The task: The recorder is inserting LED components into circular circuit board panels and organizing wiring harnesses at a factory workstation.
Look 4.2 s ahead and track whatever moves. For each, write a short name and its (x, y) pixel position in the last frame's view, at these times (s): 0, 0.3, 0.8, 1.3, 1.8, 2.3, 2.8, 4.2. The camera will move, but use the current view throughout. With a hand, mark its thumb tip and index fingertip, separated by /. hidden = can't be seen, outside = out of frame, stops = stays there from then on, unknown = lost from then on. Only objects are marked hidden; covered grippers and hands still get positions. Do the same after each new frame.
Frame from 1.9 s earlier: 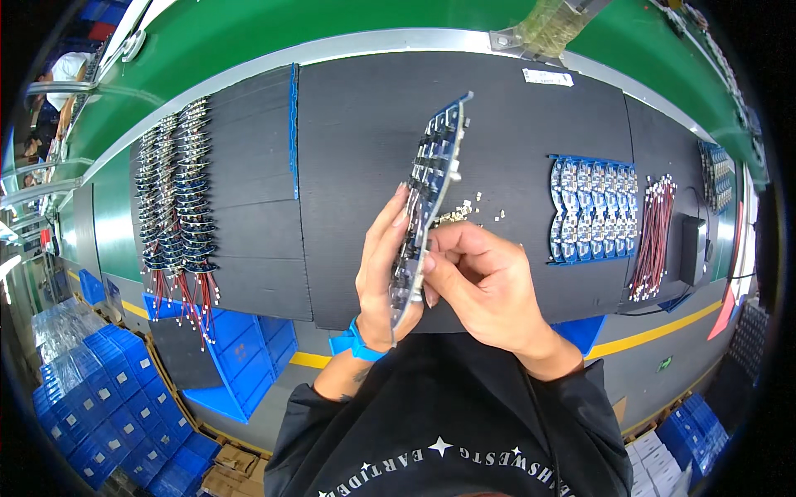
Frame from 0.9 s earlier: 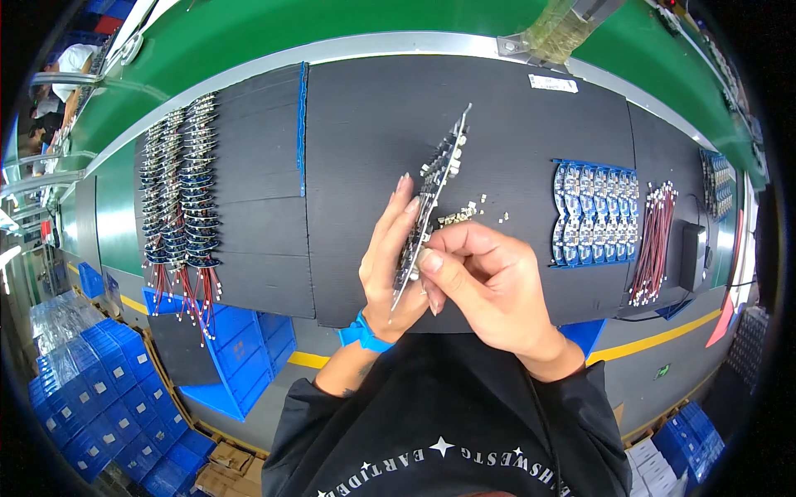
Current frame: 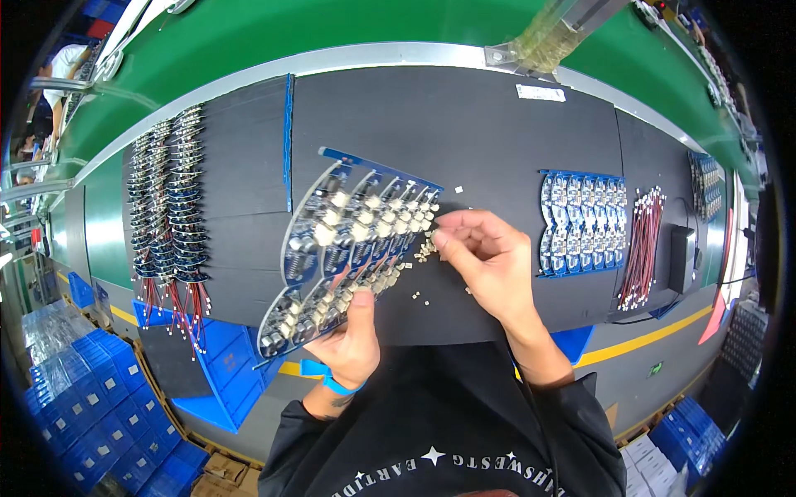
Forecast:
blue circuit board panel: (354, 255) (383, 276) (365, 266) (355, 264) (382, 274) (395, 274) (406, 270) (360, 267)
left hand: (361, 291)/(333, 265) (381, 291)/(358, 277) (380, 290)/(355, 276) (359, 284)/(334, 271) (386, 282)/(367, 277) (388, 286)/(370, 265) (398, 279)/(379, 263) (357, 300)/(330, 280)
right hand: (439, 237)/(442, 224) (436, 227)/(435, 236) (423, 233)/(424, 230) (424, 241)/(427, 237) (420, 230)/(417, 229) (425, 241)/(421, 231) (443, 246)/(434, 235) (428, 226)/(435, 208)

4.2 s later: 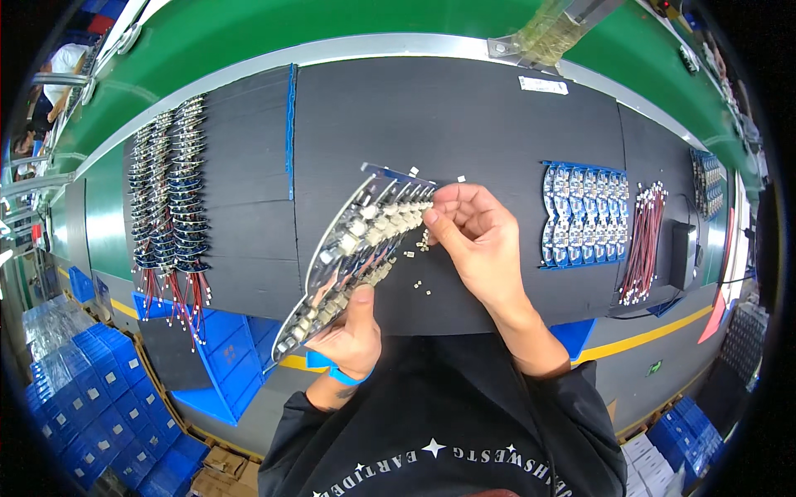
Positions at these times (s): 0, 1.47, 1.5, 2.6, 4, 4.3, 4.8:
blue circuit board panel: (361, 255) (373, 269) (373, 269) (375, 268) (384, 264) stops
left hand: (357, 288)/(330, 268) (377, 283)/(359, 271) (377, 283)/(358, 272) (381, 282)/(355, 274) (383, 274)/(368, 269) (385, 275)/(374, 261) (384, 273)/(372, 258)
right hand: (429, 214)/(436, 196) (426, 211)/(436, 175) (426, 212)/(436, 176) (422, 209)/(435, 165) (422, 221)/(430, 172) (428, 224)/(436, 169) (434, 230)/(443, 173)

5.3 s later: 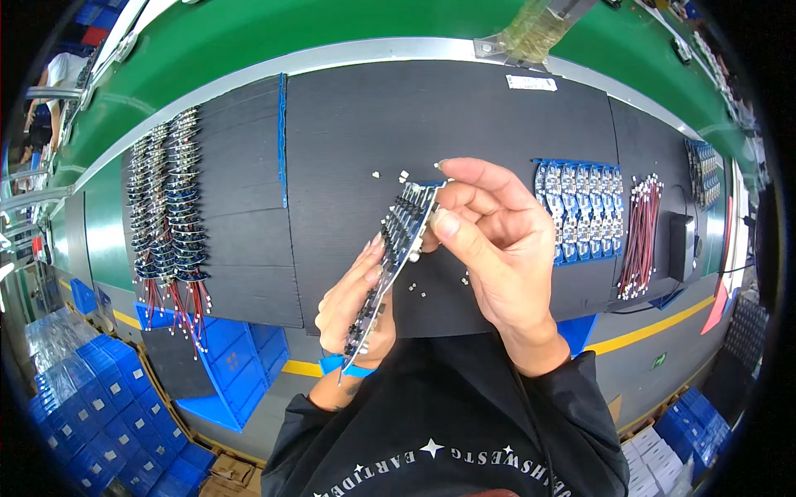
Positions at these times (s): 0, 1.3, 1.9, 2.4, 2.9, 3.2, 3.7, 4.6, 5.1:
blue circuit board panel: (388, 267) (359, 234) (386, 247) (391, 249) (386, 253) (388, 253) (396, 242) (395, 242) (387, 236)
left hand: (383, 277)/(371, 262) (385, 293)/(345, 245) (388, 286)/(374, 263) (390, 288)/(367, 255) (388, 281)/(378, 255) (388, 280)/(378, 253) (386, 277)/(383, 248) (383, 273)/(380, 245) (380, 274)/(376, 240)
right hand: (443, 222)/(446, 164) (416, 257)/(425, 231) (407, 257)/(419, 221) (408, 252)/(416, 223) (401, 264)/(407, 227) (400, 263)/(408, 228) (399, 268)/(404, 225) (396, 261)/(402, 221) (397, 269)/(402, 225)

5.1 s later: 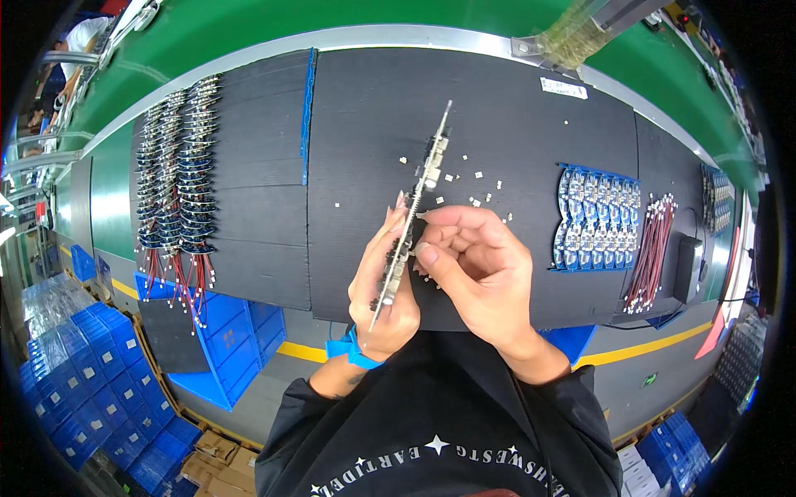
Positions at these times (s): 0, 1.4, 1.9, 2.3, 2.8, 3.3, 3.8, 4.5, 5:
blue circuit board panel: (409, 224) (425, 223) (426, 217) (433, 223) (433, 223) (323, 206) (337, 203) (622, 276) (597, 216)
left hand: (397, 263)/(398, 226) (405, 262)/(405, 227) (408, 277)/(406, 225) (415, 269)/(413, 222) (429, 262)/(411, 216) (357, 255)/(328, 220) (365, 270)/(305, 215) (563, 350)/(557, 236) (558, 271)/(575, 225)
right hand: (422, 258)/(431, 214) (430, 253)/(432, 216) (436, 271)/(438, 233) (447, 274)/(440, 242) (453, 261)/(444, 236) (441, 240)/(434, 226) (451, 243)/(447, 219) (647, 228)/(648, 207) (641, 226)/(646, 214)

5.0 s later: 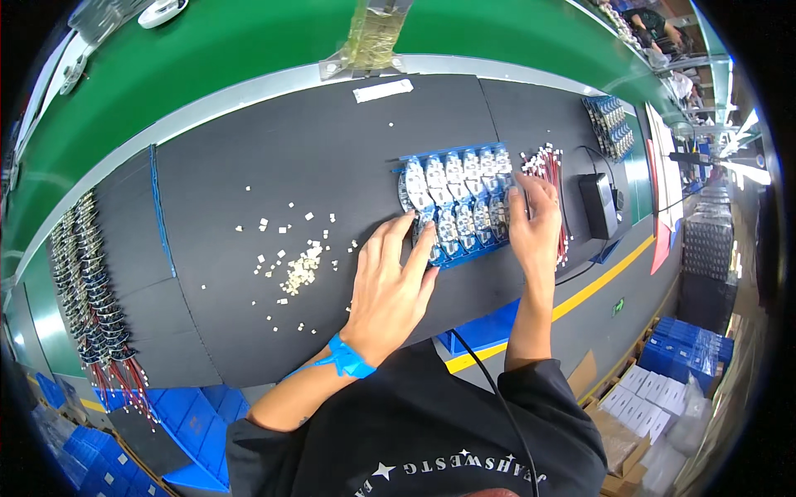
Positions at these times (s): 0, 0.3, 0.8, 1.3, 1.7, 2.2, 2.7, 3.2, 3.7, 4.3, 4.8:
blue circuit board panel: (609, 127) (609, 127) (609, 127) (638, 138) (681, 178) (308, 252) (254, 280) (276, 286) (276, 328) (287, 321) (240, 273)
left hand: (433, 274)/(429, 225) (435, 276)/(437, 235) (370, 362)/(347, 304) (338, 308)/(338, 262) (329, 342)/(258, 275) (298, 333)/(295, 280) (264, 331)/(237, 294) (169, 328)/(208, 288) (165, 368)/(181, 343) (158, 366)/(172, 340) (249, 333)/(199, 295)
right hand: (520, 191)/(522, 177) (513, 194)/(521, 184) (614, 141)/(620, 161) (642, 151)/(641, 160) (679, 160)/(664, 148) (458, 182)/(464, 194) (309, 276)/(307, 250) (324, 269)/(313, 257) (321, 315)/(315, 302) (329, 321)/(334, 304) (285, 309)/(282, 297)

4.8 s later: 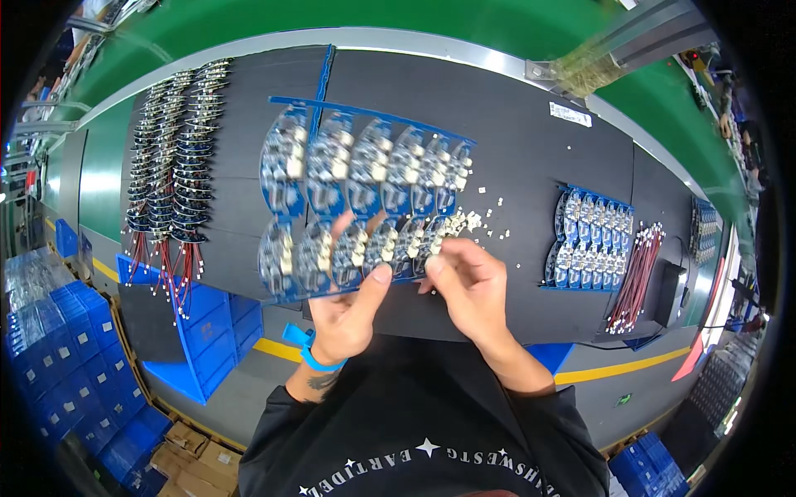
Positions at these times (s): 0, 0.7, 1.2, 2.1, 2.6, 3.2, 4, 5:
blue circuit board panel: (361, 209) (403, 231) (407, 221) (422, 219) (421, 216) (355, 196) (369, 238) (395, 254)
left hand: (383, 272)/(341, 213) (401, 263)/(400, 237) (405, 256)/(403, 228) (403, 255)/(402, 217) (401, 265)/(397, 223) (347, 225)/(330, 205) (358, 263)/(345, 250) (383, 266)/(376, 251)
right hand: (428, 264)/(426, 251) (423, 241)/(428, 241) (417, 247)/(423, 244) (422, 269)/(431, 254) (434, 275)/(440, 258) (431, 277)/(432, 272) (443, 223)/(444, 223) (435, 211)/(427, 210)

